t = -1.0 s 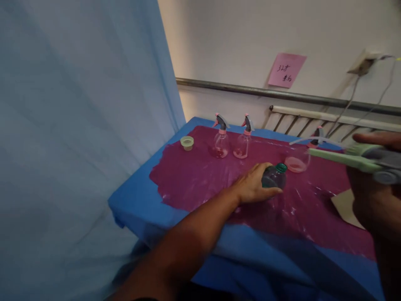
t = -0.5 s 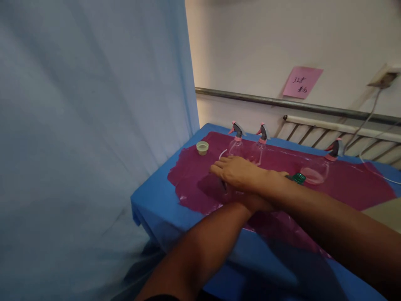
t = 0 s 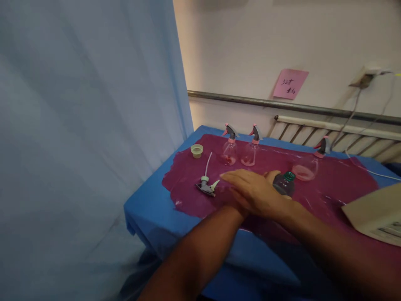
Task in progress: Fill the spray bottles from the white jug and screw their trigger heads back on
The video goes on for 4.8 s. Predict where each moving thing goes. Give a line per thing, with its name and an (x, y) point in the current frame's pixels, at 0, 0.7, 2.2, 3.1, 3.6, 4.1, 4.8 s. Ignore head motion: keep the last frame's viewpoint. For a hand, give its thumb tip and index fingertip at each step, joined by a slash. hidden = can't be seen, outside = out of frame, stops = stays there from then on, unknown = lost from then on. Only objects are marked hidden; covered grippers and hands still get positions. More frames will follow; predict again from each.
green translucent spray bottle: (284, 184) (274, 179) (267, 188) (274, 168) (267, 159) (270, 159) (270, 159)
white jug with green spout: (380, 216) (380, 216) hidden outside outside outside outside
left hand: (282, 184)/(274, 168) (281, 193)/(271, 164) (282, 198)/(259, 173) (284, 180)/(266, 153) (270, 173)/(262, 147) (266, 171)/(271, 149) (260, 167)/(275, 148)

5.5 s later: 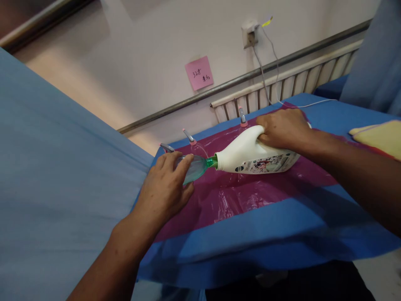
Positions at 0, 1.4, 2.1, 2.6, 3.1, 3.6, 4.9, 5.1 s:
green translucent spray bottle: (194, 169) (193, 170) (195, 170) (195, 168) (195, 166) (197, 165) (196, 154) (202, 150)
white jug with green spout: (256, 154) (255, 155) (255, 155) (255, 154) (254, 154) (253, 154) (259, 149) (270, 143)
left hand: (187, 182)/(195, 158) (186, 181)/(194, 160) (188, 181)/(194, 161) (187, 178)/(196, 156) (185, 175)/(199, 156) (186, 172)/(199, 158) (189, 166)/(201, 142) (201, 164)/(201, 133)
right hand: (257, 135)/(258, 131) (253, 135)/(255, 130) (254, 135)/(254, 131) (253, 135)/(254, 131) (251, 135)/(253, 130) (248, 136)/(250, 131) (261, 129)/(263, 126) (278, 124)/(279, 121)

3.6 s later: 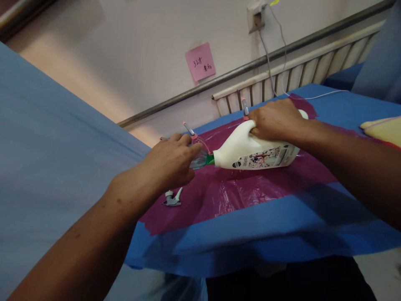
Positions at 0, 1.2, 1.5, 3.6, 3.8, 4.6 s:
green translucent spray bottle: (197, 159) (195, 148) (201, 143) hidden (229, 158) (229, 158)
gray and green trigger head: (172, 199) (172, 199) (172, 199) (140, 191) (189, 115) (217, 134)
white jug with green spout: (254, 149) (262, 143) (274, 138) (302, 124) stops
left hand: (185, 167)/(199, 152) (188, 160)/(200, 136) (201, 158)/(200, 126) (223, 163)/(218, 156) (236, 167)/(225, 152) (234, 167)/(225, 151)
right hand: (250, 130)/(253, 124) (264, 122)/(267, 119) (283, 117)/(284, 114) (168, 180)/(155, 179) (179, 135)/(183, 118) (213, 144)/(221, 133)

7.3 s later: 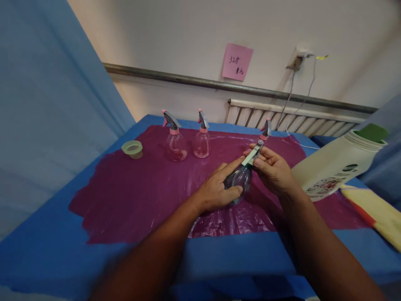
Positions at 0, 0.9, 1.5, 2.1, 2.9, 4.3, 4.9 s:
green translucent spray bottle: (239, 180) (239, 178) (238, 177) (238, 178) (237, 177) (224, 145) (224, 145)
gray and green trigger head: (255, 151) (251, 151) (253, 147) (254, 154) (253, 151) (229, 123) (229, 123)
left hand: (239, 190)/(245, 159) (239, 190)/(244, 157) (240, 189)/(241, 152) (239, 189)/(245, 158) (238, 188)/(241, 157) (227, 173)/(229, 170) (232, 175)/(230, 160)
right hand: (252, 161)/(250, 148) (255, 161)/(252, 144) (253, 161)/(250, 151) (254, 160)/(253, 142) (249, 163)/(252, 144) (262, 129)/(276, 118) (257, 140)/(264, 136)

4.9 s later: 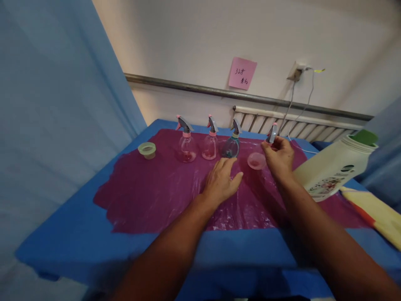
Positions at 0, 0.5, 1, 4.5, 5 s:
white jug with green spout: (331, 168) (331, 168) (331, 168) (331, 168) (314, 169)
pink translucent spray bottle: (259, 158) (241, 173) hidden (239, 177) (237, 174)
gray and pink trigger head: (273, 134) (253, 150) (250, 152) (171, 197) (171, 197)
left hand: (239, 174)/(237, 161) (246, 185)/(241, 163) unknown
right hand: (261, 143)/(268, 139) (241, 161)/(248, 156) (245, 163)/(255, 144) (275, 187)/(277, 170) (326, 167)/(331, 170)

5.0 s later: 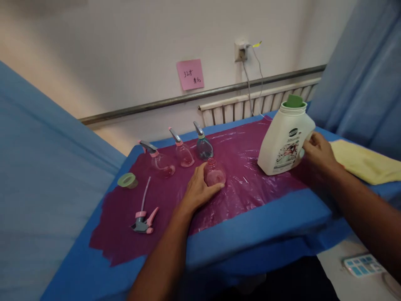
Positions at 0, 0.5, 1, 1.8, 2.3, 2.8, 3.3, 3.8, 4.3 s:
white jug with green spout: (284, 140) (290, 140) (281, 128) (256, 147) (253, 149) (251, 152) (250, 154) stops
pink translucent spray bottle: (214, 174) (215, 175) (216, 175) (213, 172) (199, 174) (187, 174) (185, 173) stops
left hand: (222, 185)/(209, 163) (221, 183)/(209, 163) (222, 184)/(210, 162) (217, 179)/(204, 161) (204, 177)/(191, 161) (194, 187)/(180, 161) (186, 187)/(182, 160) (183, 189)/(185, 161) (178, 187)/(185, 162)
right hand: (292, 135)/(299, 137) (304, 131)/(303, 131) (298, 117)/(293, 116) (261, 128)/(264, 129) (257, 131)/(260, 130) (254, 133)/(257, 132) (252, 135)/(253, 134) (251, 136)/(251, 135) (249, 139)/(247, 137)

